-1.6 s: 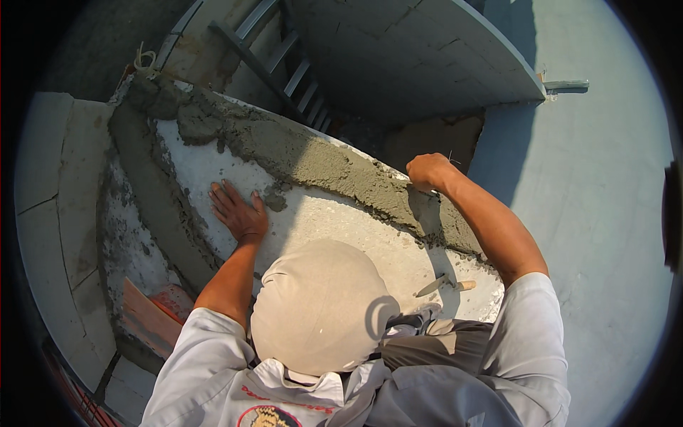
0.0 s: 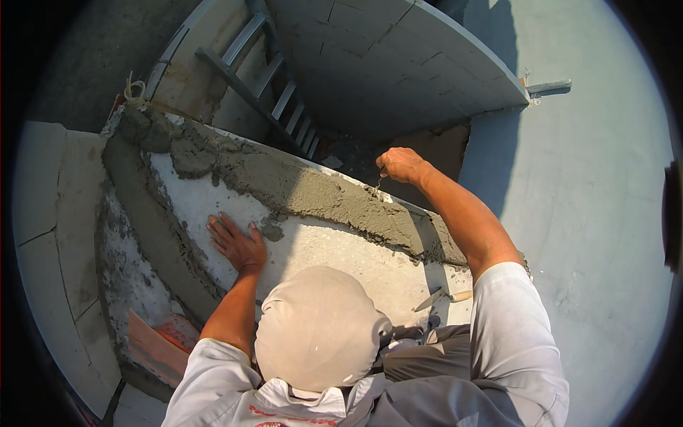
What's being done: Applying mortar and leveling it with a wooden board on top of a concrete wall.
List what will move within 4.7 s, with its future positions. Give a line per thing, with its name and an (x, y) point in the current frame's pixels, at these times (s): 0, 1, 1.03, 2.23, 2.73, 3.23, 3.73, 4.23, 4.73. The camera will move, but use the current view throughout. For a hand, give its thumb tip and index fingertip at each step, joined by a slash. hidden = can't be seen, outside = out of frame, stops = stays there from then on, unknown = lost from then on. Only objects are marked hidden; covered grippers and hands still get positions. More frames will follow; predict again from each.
thin bent wire: (380, 179) (385, 196) (383, 196) (406, 162) (406, 162) (406, 162) (428, 167) (427, 155) (437, 180)
right hand: (383, 174)/(387, 171) (390, 179)/(393, 181) (391, 181)/(394, 182) (382, 211)/(370, 187) (381, 218)/(369, 194) (387, 214)/(379, 195) (395, 188)/(394, 190) (395, 181)/(391, 181) (392, 188)/(393, 189)

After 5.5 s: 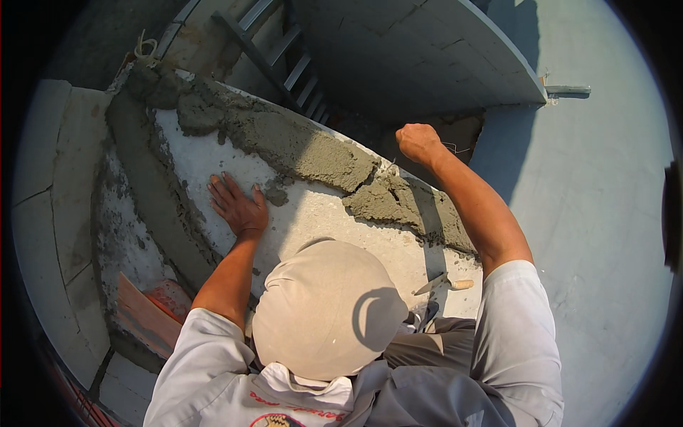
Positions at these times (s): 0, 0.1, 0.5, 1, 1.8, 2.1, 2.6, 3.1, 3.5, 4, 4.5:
thin bent wire: (448, 146) (450, 156) (451, 151) (454, 139) (427, 129) (432, 171) (423, 120) hidden hidden hidden hidden
right hand: (402, 143)/(402, 146) (408, 162)/(407, 164) (409, 153)/(409, 154) (415, 154)/(410, 154) (386, 140)/(386, 140) (391, 192)/(392, 189) (432, 123)/(431, 125) (452, 136)/(454, 116) (470, 169)/(470, 156) (474, 248)/(480, 248) (443, 292)/(446, 286)

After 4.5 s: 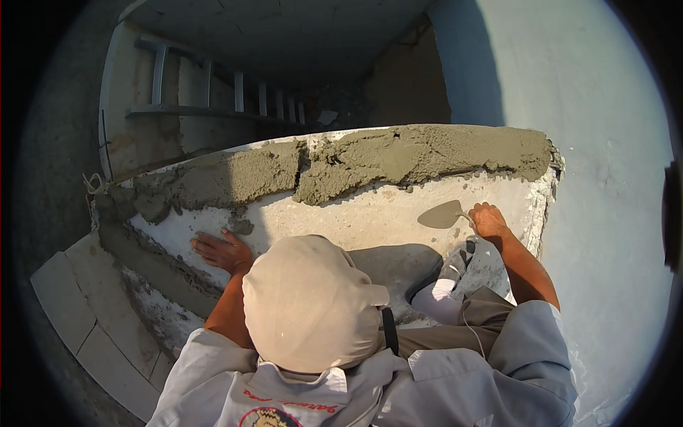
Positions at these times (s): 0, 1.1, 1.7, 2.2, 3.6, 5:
metal trowel with wooden handle: (451, 215) (381, 166) (406, 181) (393, 223) (393, 137) (331, 157)
right hand: (472, 222)/(473, 213) (409, 187)/(409, 168) (430, 200)/(431, 184) (419, 233)/(425, 221) (432, 165)/(428, 147) (388, 167)/(365, 152)

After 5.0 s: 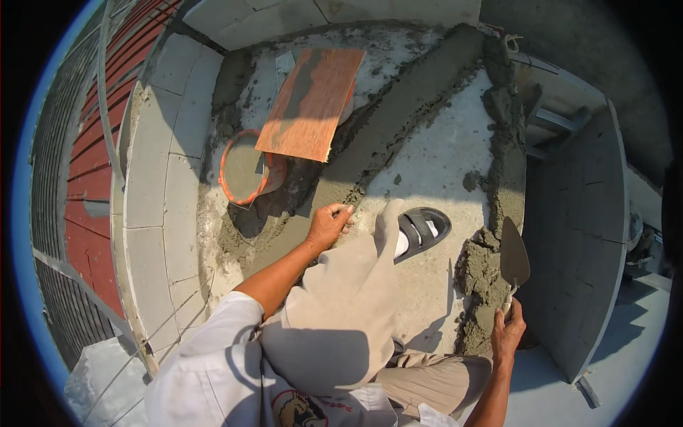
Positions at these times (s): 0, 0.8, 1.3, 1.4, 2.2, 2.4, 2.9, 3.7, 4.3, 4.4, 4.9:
metal trowel with wooden handle: (514, 272) (240, 177) (235, 184) (225, 186) (246, 180) (243, 168) (339, 144) (507, 247) (523, 247) (525, 254) (520, 283)
left hand: (352, 210)/(353, 215) (254, 193)/(258, 198) (236, 199)/(236, 205) (239, 197)/(240, 203) (243, 194)/(249, 199) (235, 192)/(240, 196) (312, 165)/(315, 165) (483, 227)/(496, 221) (479, 264)/(493, 250) (470, 257)/(484, 242) (412, 246)/(431, 227)
right hand: (500, 310)/(512, 296) (400, 224)/(404, 194) (454, 273)/(460, 259) (452, 274)/(459, 259) (445, 267)/(454, 253) (447, 265)/(457, 250) (468, 274)/(476, 265) (525, 331)/(530, 329) (496, 250)/(489, 247) (501, 271)/(497, 274) (526, 298)/(533, 298)

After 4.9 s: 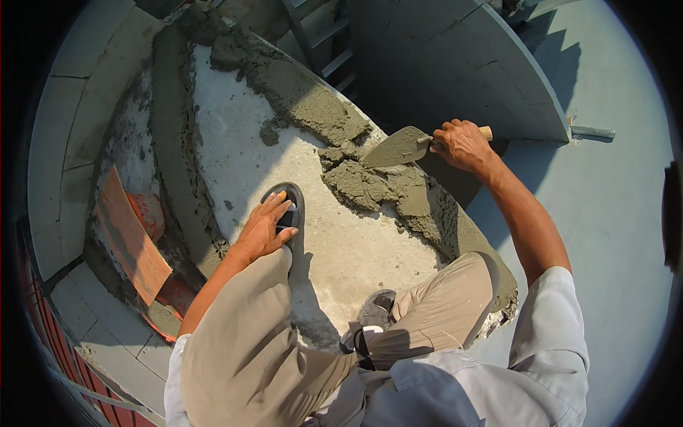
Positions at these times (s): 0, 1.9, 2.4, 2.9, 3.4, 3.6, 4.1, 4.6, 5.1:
metal trowel with wooden handle: (414, 144) (418, 182) (383, 202) (389, 189) (386, 183) (384, 185) (484, 36) (526, 133) (473, 154)
reddish plywood board: (130, 235) (130, 235) (130, 235) (131, 234) (137, 234) (132, 238) (268, 76) (412, 97) (396, 134)
left hand: (291, 234)/(288, 203) (289, 229)/(288, 202) (150, 211)/(142, 196) (130, 249)/(123, 258) (157, 281)/(163, 277) (153, 284)/(151, 281) (162, 145)/(161, 128) (338, 57)/(343, 52) (348, 99)/(365, 93)
right hand: (434, 148)/(443, 140) (442, 195)/(454, 192) (410, 219)/(421, 212) (418, 208)/(426, 202) (414, 202)/(423, 197) (409, 208)/(417, 199) (459, 66)/(463, 58) (491, 155)/(498, 147) (442, 177)/(449, 170)

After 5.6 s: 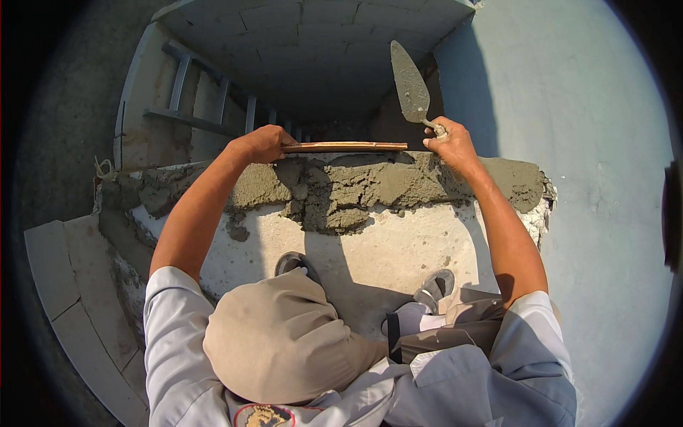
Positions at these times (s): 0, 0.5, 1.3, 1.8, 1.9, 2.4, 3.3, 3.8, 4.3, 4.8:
metal trowel with wooden handle: (414, 102) (377, 244) (365, 239) (365, 239) (361, 238) (361, 221) (365, 183) (387, 186) (411, 184) (341, 199)
left hand: (281, 155)/(295, 144) (275, 145)/(303, 142) stops
right hand: (428, 143)/(431, 135) (401, 246)/(406, 235) (389, 243)/(393, 232) (390, 243)/(394, 233) (386, 241)/(390, 231) (385, 222)/(386, 210) (395, 197)/(398, 193) (417, 199)/(423, 196) (432, 199)/(441, 196) (379, 220)/(383, 202)

